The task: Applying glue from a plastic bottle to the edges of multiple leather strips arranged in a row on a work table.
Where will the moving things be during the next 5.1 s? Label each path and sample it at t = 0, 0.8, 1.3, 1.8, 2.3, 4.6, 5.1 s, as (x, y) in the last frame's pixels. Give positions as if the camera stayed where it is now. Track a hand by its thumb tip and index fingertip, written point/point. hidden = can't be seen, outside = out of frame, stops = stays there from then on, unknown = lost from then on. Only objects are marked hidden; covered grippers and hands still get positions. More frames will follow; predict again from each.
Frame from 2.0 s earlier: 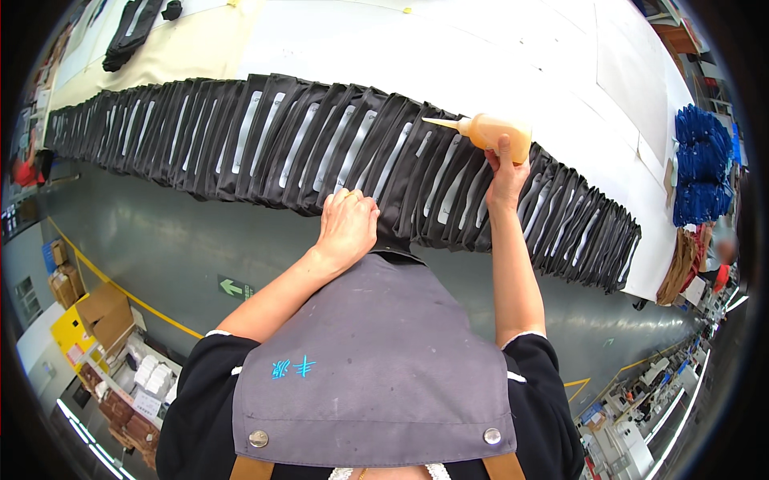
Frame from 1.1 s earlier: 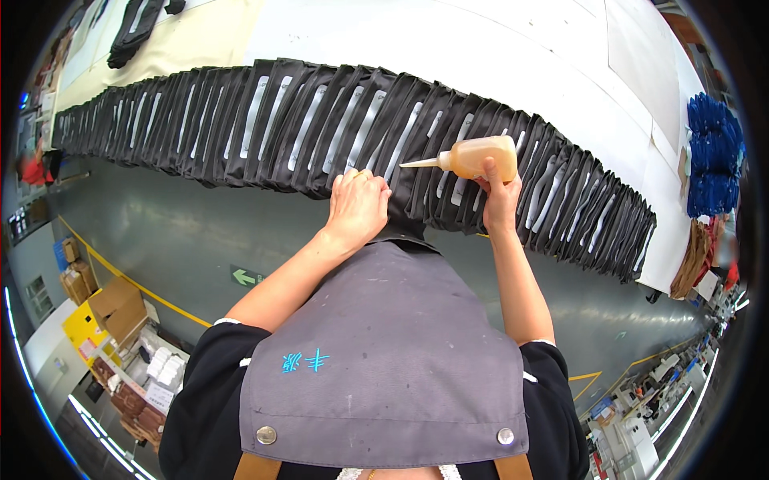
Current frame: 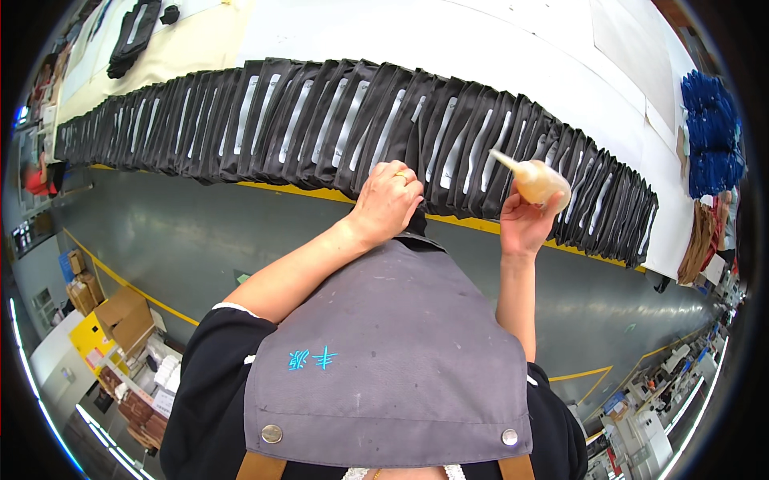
plastic glue bottle with nozzle: (540, 184) (497, 228) (493, 232) (535, 144) (513, 107) (551, 192) (534, 215)
left hand: (416, 197)/(414, 193) (428, 173)/(422, 176) (427, 173)/(421, 175) (391, 193)/(386, 195) (391, 193)/(386, 196) (424, 202)/(420, 199) (426, 186)/(422, 185)
right hand: (561, 197)/(540, 173) (498, 241)/(510, 221) (496, 247)/(503, 223) (546, 152)/(541, 141) (521, 109)/(523, 104) (572, 205)/(550, 182) (555, 225)/(538, 207)

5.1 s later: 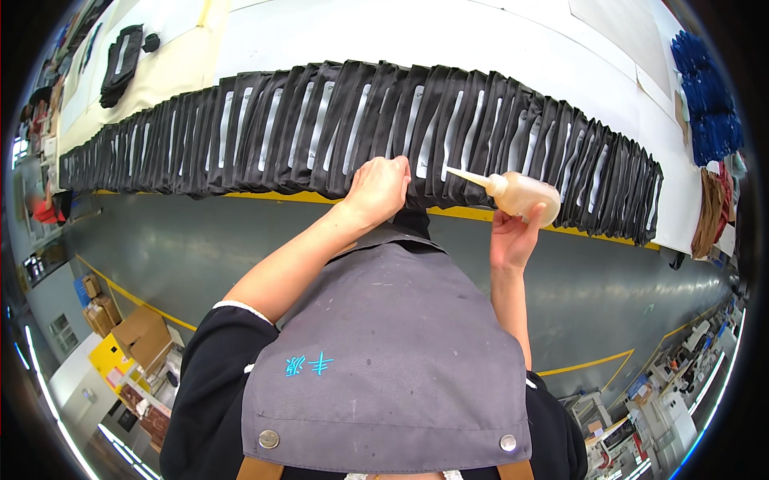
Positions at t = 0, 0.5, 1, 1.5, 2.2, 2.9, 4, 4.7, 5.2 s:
plastic glue bottle with nozzle: (524, 197) (524, 201) (502, 215) (496, 218) (520, 115) (491, 82) (467, 131) (467, 137) (481, 148)
left hand: (405, 178)/(401, 178) (407, 181)/(410, 168) (408, 171)/(421, 139) (409, 172)/(421, 135) (389, 187)/(390, 179) (389, 191)/(388, 188) (385, 191)/(383, 188) stops
right hand: (547, 206)/(528, 188) (545, 212)/(528, 194) (510, 229)/(513, 209) (501, 231)/(511, 209) (529, 122)/(525, 113) (496, 80)/(500, 74) (470, 132)/(473, 118) (472, 137)/(475, 124) (491, 147)/(484, 138)

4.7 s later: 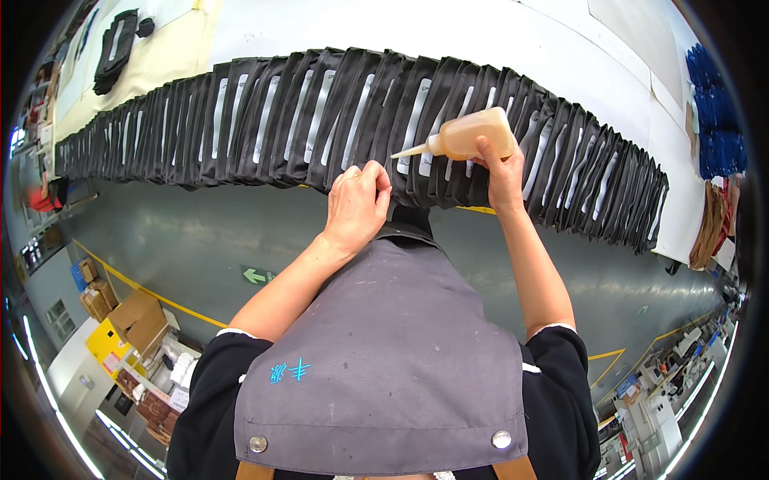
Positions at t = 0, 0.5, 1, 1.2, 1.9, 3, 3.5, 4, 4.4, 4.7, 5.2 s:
plastic glue bottle with nozzle: (475, 136) (489, 148) (589, 176) (561, 197) (510, 233) (537, 97) (521, 90) (505, 119) (497, 139) (494, 158) (577, 176)
left hand: (386, 188)/(380, 185) (386, 187)/(379, 184) (418, 188)/(412, 184) (435, 186)/(432, 181) (438, 168)/(430, 170) (406, 189)/(400, 190) (407, 189)/(400, 191) (405, 188)/(400, 190) (404, 188)/(399, 189) (403, 188)/(398, 190) (440, 197)/(436, 192)
right hand: (480, 137)/(483, 122) (500, 148)/(492, 137) (605, 194)/(586, 167) (579, 213)/(565, 192) (507, 248)/(527, 227) (546, 101)/(547, 93) (526, 92)/(533, 83) (510, 119)/(516, 107) (507, 139)/(504, 128) (505, 161)/(499, 148) (596, 193)/(572, 168)

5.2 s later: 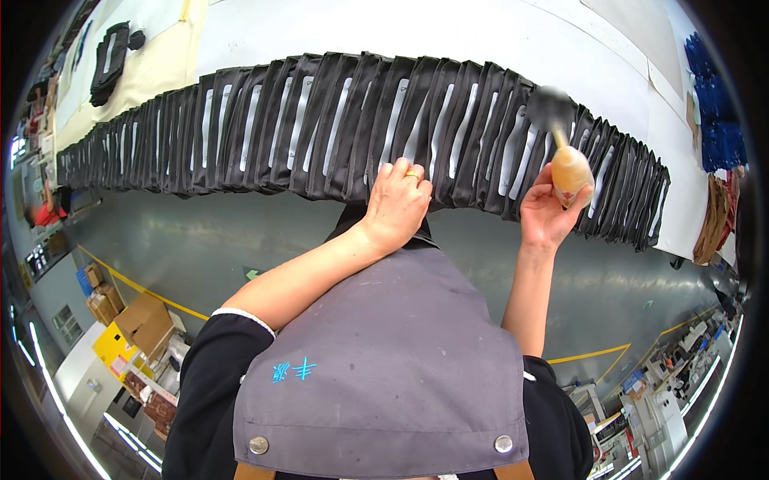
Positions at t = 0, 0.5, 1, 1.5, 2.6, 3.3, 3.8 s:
plastic glue bottle with nozzle: (570, 173) (526, 230) (518, 242) (549, 206) (525, 91) (501, 134) (527, 165)
left hand: (426, 198)/(421, 193) (434, 178)/(426, 178) (435, 177)/(426, 177) (426, 183)/(418, 183) (408, 191)/(404, 191) (407, 188)/(401, 189) (406, 177)/(398, 179)
right hand: (590, 190)/(565, 164) (533, 248)/(542, 223) (514, 263)/(533, 235) (567, 222)/(558, 195) (533, 92)/(535, 84) (512, 134)/(509, 123) (548, 167)/(529, 153)

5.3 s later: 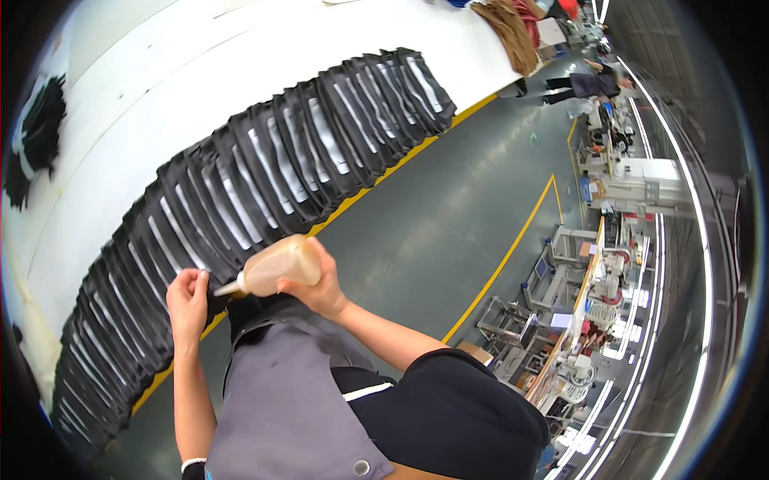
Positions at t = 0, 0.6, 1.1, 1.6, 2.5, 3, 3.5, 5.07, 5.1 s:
plastic glue bottle with nozzle: (280, 266) (280, 161) (208, 133) (205, 141) (230, 209) (314, 150) (316, 234) (328, 263) (325, 264)
left hand: (202, 272)/(203, 281) (210, 291)/(208, 295) (210, 295)/(208, 298) (211, 295)/(209, 298) (209, 295)/(206, 297) (228, 277)/(220, 279) (225, 255)/(223, 259) (231, 247)/(226, 252) (231, 247)/(227, 252)
right hand: (275, 284)/(286, 249) (290, 159)/(283, 152) (205, 127)/(215, 115) (200, 135)/(209, 120) (227, 213)/(226, 186) (342, 145)/(307, 143) (322, 247)/(327, 215) (326, 283)/(341, 244) (323, 287)/(341, 245)

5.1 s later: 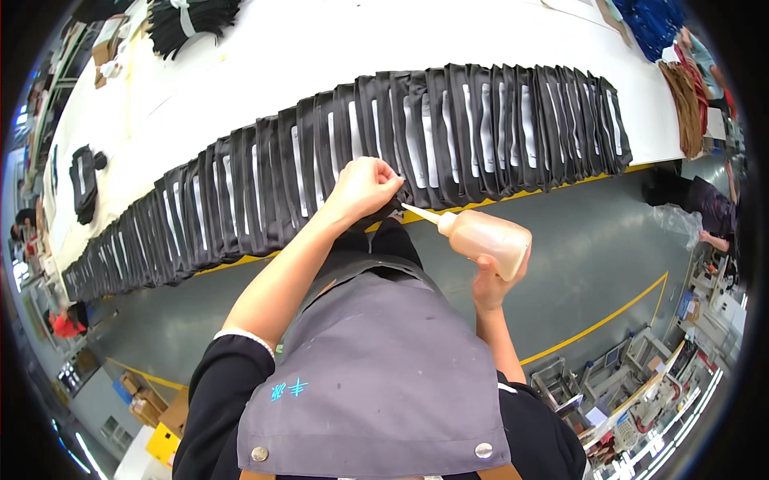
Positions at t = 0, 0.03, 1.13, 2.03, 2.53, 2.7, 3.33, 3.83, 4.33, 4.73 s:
plastic glue bottle with nozzle: (488, 240) (485, 240) (484, 210) (435, 58) (434, 73) (434, 80) (430, 109) (428, 138) (514, 130) (523, 189)
left hand: (397, 181)/(387, 184) (398, 181)/(388, 184) (387, 188)/(380, 192) (366, 207)/(361, 211) (367, 207)/(363, 212) (367, 207)/(363, 211) (366, 208)/(361, 212) (359, 204)/(351, 210) (353, 212)/(348, 215) (370, 229)/(364, 231)
right hand: (481, 257)/(504, 230) (477, 259)/(504, 231) (489, 228)/(500, 200) (440, 51)/(443, 50) (436, 65)/(438, 63) (438, 71)/(439, 68) (433, 106)/(435, 98) (424, 141)/(430, 134) (535, 140)/(504, 125) (546, 201)/(516, 182)

